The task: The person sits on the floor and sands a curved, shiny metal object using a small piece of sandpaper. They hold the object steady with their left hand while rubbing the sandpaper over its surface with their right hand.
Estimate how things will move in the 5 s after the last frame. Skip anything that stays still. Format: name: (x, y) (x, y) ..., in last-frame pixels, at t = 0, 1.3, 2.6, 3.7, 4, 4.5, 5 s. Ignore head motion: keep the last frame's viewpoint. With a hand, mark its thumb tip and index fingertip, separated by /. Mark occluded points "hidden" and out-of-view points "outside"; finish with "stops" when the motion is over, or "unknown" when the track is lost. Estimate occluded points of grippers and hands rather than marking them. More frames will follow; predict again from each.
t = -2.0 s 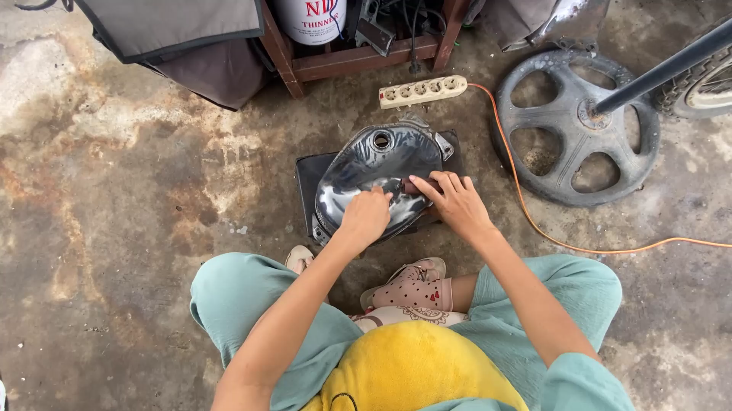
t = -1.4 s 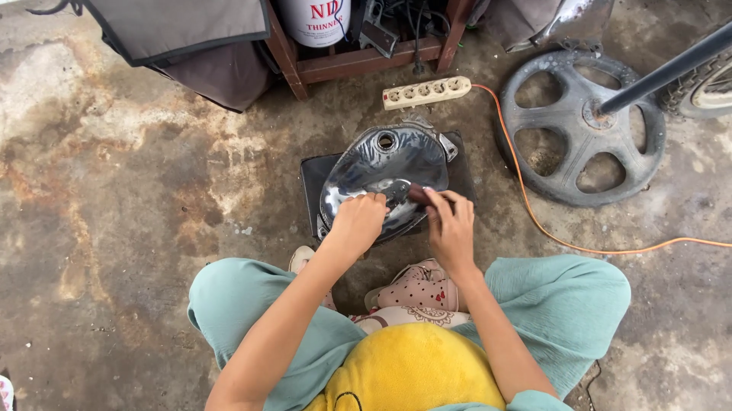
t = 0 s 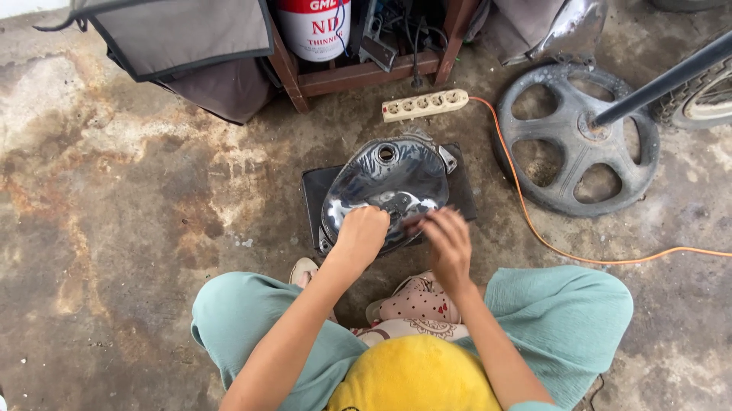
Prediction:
small brown sandpaper piece: (414, 223) (426, 219) (414, 232) (407, 238) (417, 224) (400, 227) (412, 224)
left hand: (381, 219)/(376, 228) (376, 224)/(373, 234) (375, 226)/(374, 236) (376, 229)/(375, 236) (378, 235)/(376, 232) (367, 224)/(366, 223) (360, 227)/(359, 232)
right hand: (430, 224)/(419, 219) (444, 222)/(431, 217) (429, 236)/(417, 232) (423, 244)/(409, 241) (437, 229)/(423, 224) (416, 232)/(406, 226) (429, 228)/(415, 219)

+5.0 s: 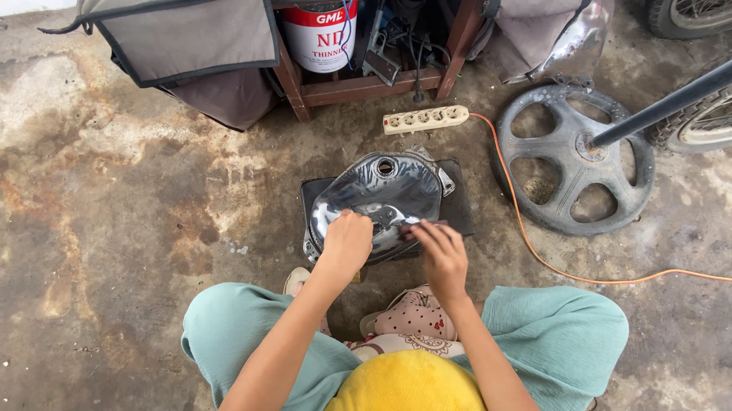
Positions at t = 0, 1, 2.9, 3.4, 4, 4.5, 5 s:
small brown sandpaper piece: (409, 232) (402, 239) (391, 245) (373, 239) (396, 243) stops
shiny dark metal fuel tank: (376, 207) (376, 205) (372, 225) (372, 225) (372, 225) (371, 213) (374, 206)
left hand: (358, 234)/(356, 238) (359, 232)/(359, 244) (528, 243)/(537, 208) (626, 354)/(642, 296) outside/(709, 343) (368, 231)/(366, 222) (366, 228)/(369, 221)
right hand: (426, 237)/(412, 228) (420, 244)/(403, 236) (408, 247)/(393, 240) (388, 245)/(374, 238) (407, 249)/(399, 240) (415, 249)/(408, 237) (410, 249)/(397, 238)

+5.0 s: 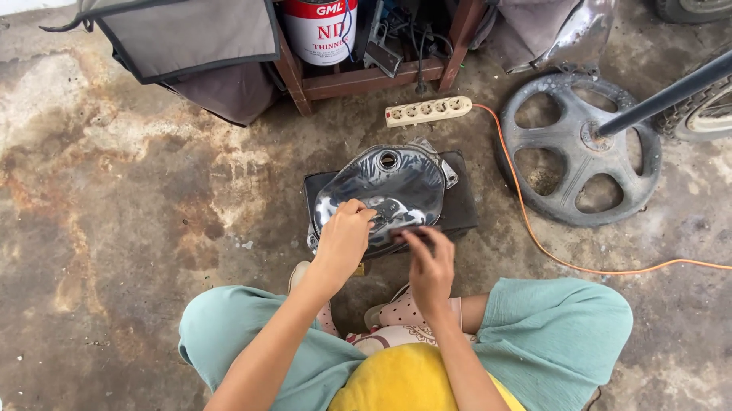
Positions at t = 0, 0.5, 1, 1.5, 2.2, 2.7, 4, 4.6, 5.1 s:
small brown sandpaper piece: (403, 234) (393, 233) (426, 214) (415, 219) (420, 211) (393, 239) (402, 224) (396, 231) (410, 226)
left hand: (371, 222)/(374, 215) (361, 224)/(365, 223) stops
right hand: (415, 243)/(402, 232) (415, 238)/(402, 228) (435, 225)/(428, 214) (425, 230)/(416, 220) (429, 226)/(419, 214) (413, 242)/(399, 233) (417, 233)/(405, 222) (411, 237)/(400, 228) (423, 235)/(412, 226)

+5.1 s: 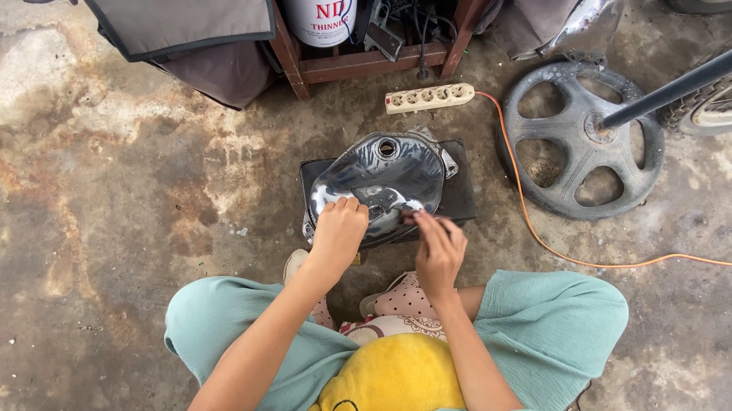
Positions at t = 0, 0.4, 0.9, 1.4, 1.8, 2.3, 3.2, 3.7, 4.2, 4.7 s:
small brown sandpaper piece: (408, 217) (417, 213) (398, 226) (394, 225) (397, 225) (419, 212) (415, 211) (425, 208) (400, 220) (388, 227)
right hand: (422, 227)/(411, 217) (428, 223)/(418, 212) (416, 229)/(402, 221) (416, 228)/(401, 220) (418, 229)/(404, 222) (432, 222)/(420, 211) (428, 220)/(419, 208) (439, 219)/(428, 210) (420, 227)/(406, 217) (408, 233)/(391, 224)

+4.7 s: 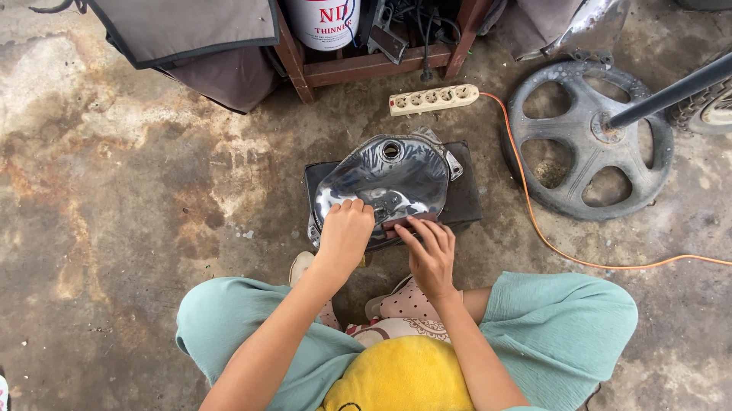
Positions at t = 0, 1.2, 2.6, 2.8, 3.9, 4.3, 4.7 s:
small brown sandpaper piece: (393, 227) (404, 221) (411, 215) (413, 217) (422, 210) (412, 217) (401, 224)
right hand: (413, 233)/(396, 224) (424, 228)/(409, 217) (429, 223)/(416, 211) (430, 228)/(415, 216) (438, 221)/(425, 209) (431, 225)/(416, 213) (423, 230)/(406, 220)

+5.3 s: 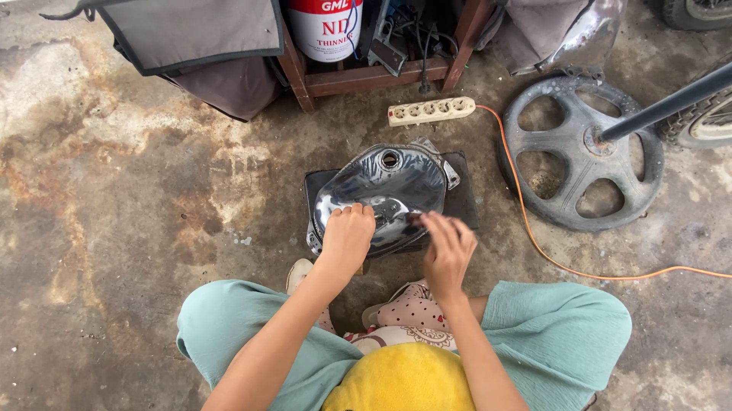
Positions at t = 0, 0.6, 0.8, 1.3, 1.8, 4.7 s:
small brown sandpaper piece: (416, 219) (407, 225) (411, 224) (398, 234) (425, 214) (472, 205)
left hand: (357, 224)/(361, 219) (356, 223)/(361, 219) (358, 224)/(362, 218) (356, 223)/(361, 219) (356, 223)/(361, 218) (160, 236)/(205, 250)
right hand: (433, 230)/(418, 218) (428, 232)/(413, 221) (430, 233)/(415, 220) (423, 240)/(406, 228) (438, 227)/(428, 212) (480, 216)/(478, 200)

